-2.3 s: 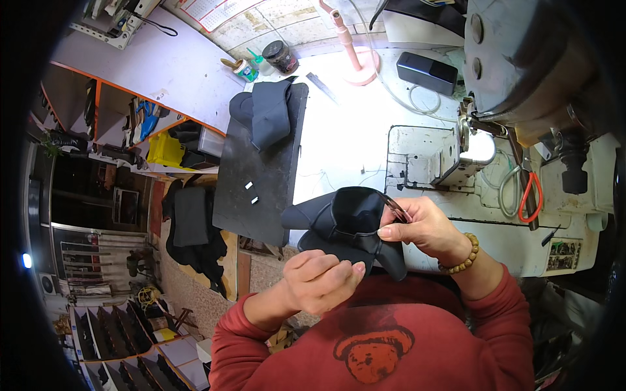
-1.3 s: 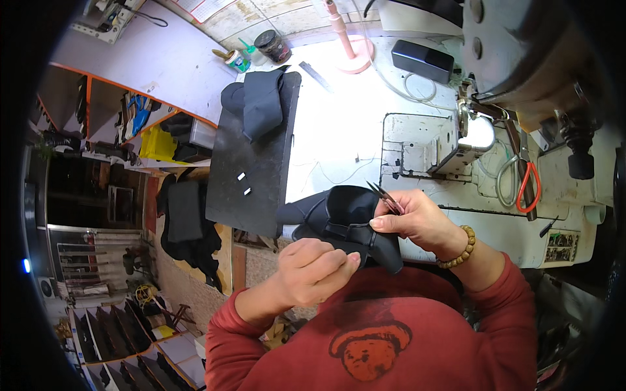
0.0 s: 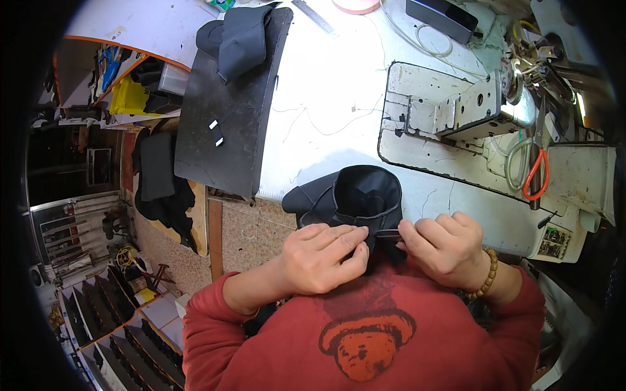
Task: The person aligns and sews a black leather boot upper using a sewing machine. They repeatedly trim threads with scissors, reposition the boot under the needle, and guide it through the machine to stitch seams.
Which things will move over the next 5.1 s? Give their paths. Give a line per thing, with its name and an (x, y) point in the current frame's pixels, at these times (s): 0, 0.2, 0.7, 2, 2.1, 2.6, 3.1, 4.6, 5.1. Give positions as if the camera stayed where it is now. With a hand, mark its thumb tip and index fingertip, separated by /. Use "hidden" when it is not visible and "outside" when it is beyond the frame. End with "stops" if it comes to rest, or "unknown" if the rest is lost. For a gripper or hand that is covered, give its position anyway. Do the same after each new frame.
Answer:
black leather shoe upper: (350, 210) (352, 208) (349, 203) (352, 203) (351, 203) (352, 204) (339, 203) (350, 202) (351, 204)
pink-handled thread snips: (390, 235) (387, 235) (384, 233) (381, 242) (383, 242) (382, 240) (369, 202) (381, 231) (378, 237)
right hand: (409, 240)/(407, 226) (411, 238)/(407, 230) (405, 239)/(404, 233) (406, 245)/(405, 242) (408, 245)/(406, 241) (407, 243)/(407, 238) (364, 223)/(375, 222) (406, 233)/(402, 229) (404, 243)/(402, 236)

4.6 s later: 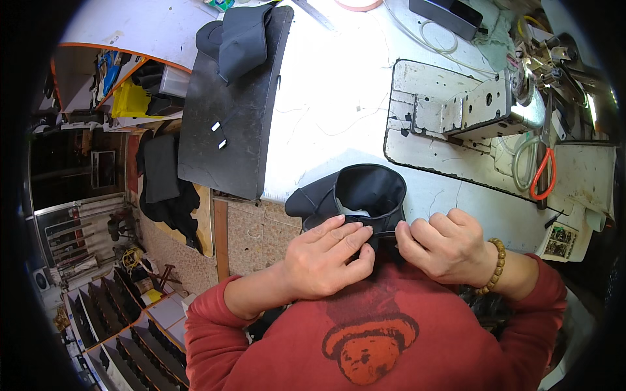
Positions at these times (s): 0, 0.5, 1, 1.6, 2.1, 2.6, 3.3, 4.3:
black leather shoe upper: (356, 205) (358, 207) (358, 206) (360, 209) (362, 208) (374, 200) (381, 194) (379, 209)
pink-handled thread snips: (388, 235) (385, 240) (390, 243) (388, 246) (393, 247) (404, 229) (403, 186) (395, 196)
left hand: (361, 253)/(363, 250) (362, 256)/(364, 254) (360, 258)/(364, 260) (362, 264)/(367, 263) (365, 264)/(367, 265) (346, 236)/(343, 228) (360, 190)/(359, 174) (359, 197)/(365, 190)
right hand: (414, 236)/(409, 232) (412, 246)/(409, 239) (419, 244)/(415, 240) (412, 246)/(413, 244) (419, 247)/(418, 246) (421, 239)/(425, 224) (410, 202)/(420, 179) (397, 209)/(407, 190)

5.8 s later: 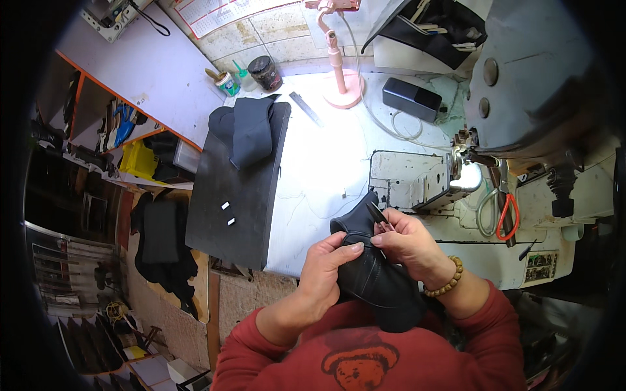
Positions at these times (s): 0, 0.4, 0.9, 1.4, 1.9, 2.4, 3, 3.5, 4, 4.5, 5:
black leather shoe upper: (375, 266) (376, 266) (370, 264) (370, 265) (370, 267) (370, 268) (365, 260) (357, 246) (371, 268) (362, 224) (343, 238)
pink-handled thread snips: (382, 219) (382, 218) (387, 243) (386, 243) (385, 247) (385, 248) (382, 247) (379, 247) (382, 247) (393, 258) (356, 233)
left hand: (359, 245)/(363, 233) (355, 246)/(363, 233) (351, 246)/(356, 235) (351, 249)/(355, 237) (349, 250)/(356, 239) (349, 251)/(357, 238) (350, 251)/(353, 239) (350, 254)/(353, 245) (350, 252)/(358, 240) (338, 231)/(336, 201) (313, 236)/(322, 228)
right hand: (372, 239)/(382, 232) (373, 237)/(379, 232) (383, 253)/(391, 237) (385, 253)/(391, 237) (383, 256)/(390, 240) (382, 259)/(388, 242) (386, 258)/(392, 241) (387, 260)/(393, 243) (381, 256)/(388, 242) (372, 271)/(366, 253) (338, 241)/(340, 222)

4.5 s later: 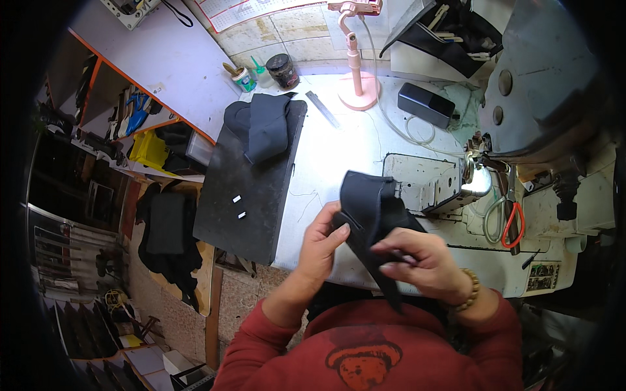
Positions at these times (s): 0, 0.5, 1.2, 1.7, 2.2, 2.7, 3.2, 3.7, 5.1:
black leather shoe upper: (374, 223) (354, 236) (371, 243) (374, 251) (384, 258) (388, 272) (391, 244) (386, 240) (384, 237)
pink-handled thread snips: (403, 257) (367, 232) (373, 231) (376, 238) (392, 233) (389, 219) (396, 263) (388, 244) (382, 241)
left hand: (350, 229)/(349, 200) (324, 233)/(333, 226) (345, 231)/(348, 226) (351, 249)/(349, 237) (359, 255)/(344, 210) (369, 255)/(359, 209) (362, 250)/(364, 225) (362, 249)/(358, 221) (362, 246)/(356, 222)
right hand: (382, 269)/(377, 251) (348, 239)/(351, 221) (363, 241)/(369, 237) (367, 241)/(372, 236) (384, 236)/(388, 228) (393, 234)/(389, 218) (381, 270)/(380, 247) (388, 256)/(395, 239) (380, 253)/(387, 237)

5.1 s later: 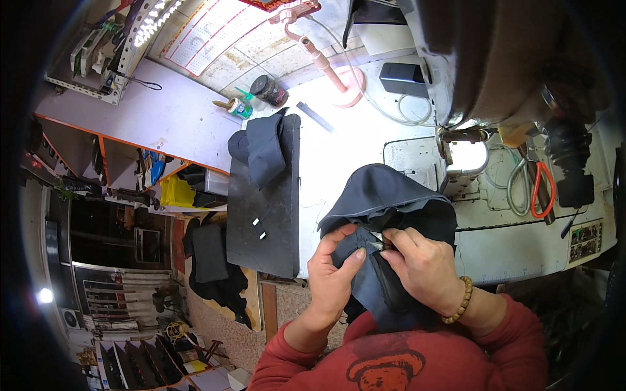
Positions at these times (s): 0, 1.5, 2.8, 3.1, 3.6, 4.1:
black leather shoe upper: (386, 237) (381, 243) (392, 266) (393, 267) (390, 272) (382, 250)
pink-handled thread snips: (383, 241) (381, 244) (387, 216) (389, 216) (380, 231) (381, 258)
left hand: (363, 250)/(354, 227) (361, 254)/(341, 214) (371, 251)/(370, 239) (371, 252)/(368, 240) (365, 263)/(366, 244) (362, 260)/(359, 240)
right hand: (384, 254)/(388, 237) (387, 255)/(388, 234) (381, 226)/(379, 218) (381, 227)/(380, 218) (373, 256)/(374, 234) (389, 272)/(391, 253)

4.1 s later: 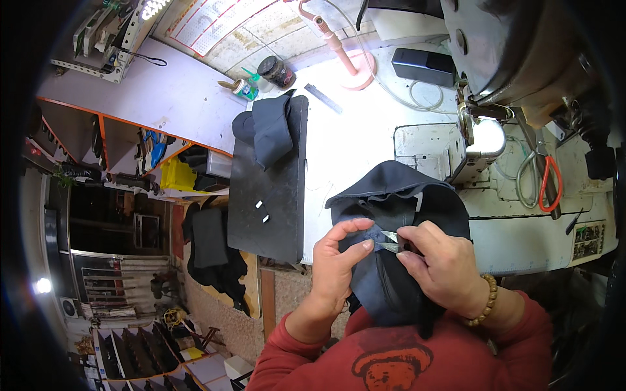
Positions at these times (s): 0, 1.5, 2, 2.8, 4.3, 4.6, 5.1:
black leather shoe upper: (393, 235) (391, 232) (392, 230) (387, 230) (385, 240) (364, 204) (394, 229)
pink-handled thread snips: (393, 242) (389, 237) (384, 244) (368, 248) (399, 230) (407, 238) (432, 193)
left hand: (371, 244)/(369, 223) (371, 244)/(367, 223) (368, 247)/(367, 224) (378, 252)/(363, 225) (365, 244)/(352, 221) (374, 260)/(332, 209) outside
right hand: (401, 257)/(405, 237) (396, 251)/(396, 227) (396, 256)/(394, 237) (381, 250)/(389, 242) (390, 236)/(400, 230) (378, 255)/(382, 221) (422, 210)/(406, 206)

